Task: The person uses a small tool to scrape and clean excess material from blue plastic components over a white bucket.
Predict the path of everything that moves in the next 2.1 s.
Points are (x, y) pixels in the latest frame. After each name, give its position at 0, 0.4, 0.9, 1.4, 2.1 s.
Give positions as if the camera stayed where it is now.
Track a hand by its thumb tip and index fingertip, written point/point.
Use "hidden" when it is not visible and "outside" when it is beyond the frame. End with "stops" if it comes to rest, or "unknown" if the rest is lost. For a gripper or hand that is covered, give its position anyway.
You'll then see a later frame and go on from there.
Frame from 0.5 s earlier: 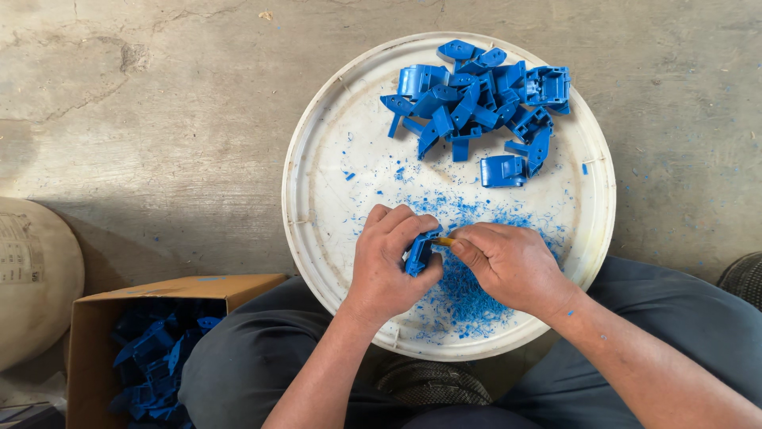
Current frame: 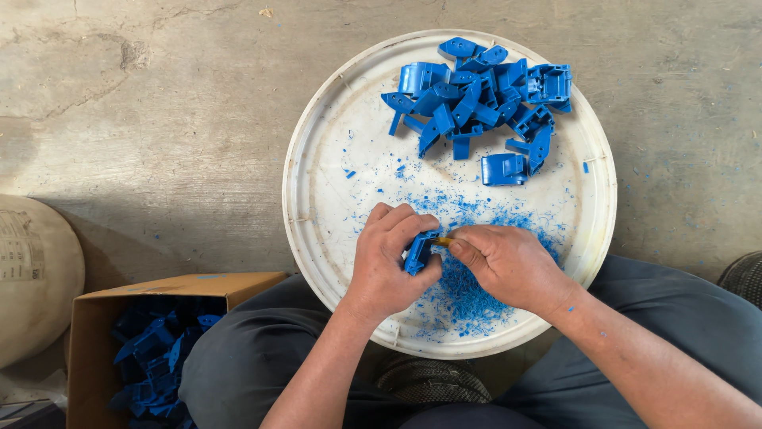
left hand: (429, 259)/(434, 228) (443, 260)/(429, 227) (456, 258)/(425, 224) stops
right hand: (451, 245)/(454, 244) (450, 253)/(445, 226) (464, 249)/(447, 233) (459, 250)/(446, 241) (458, 249)/(450, 233)

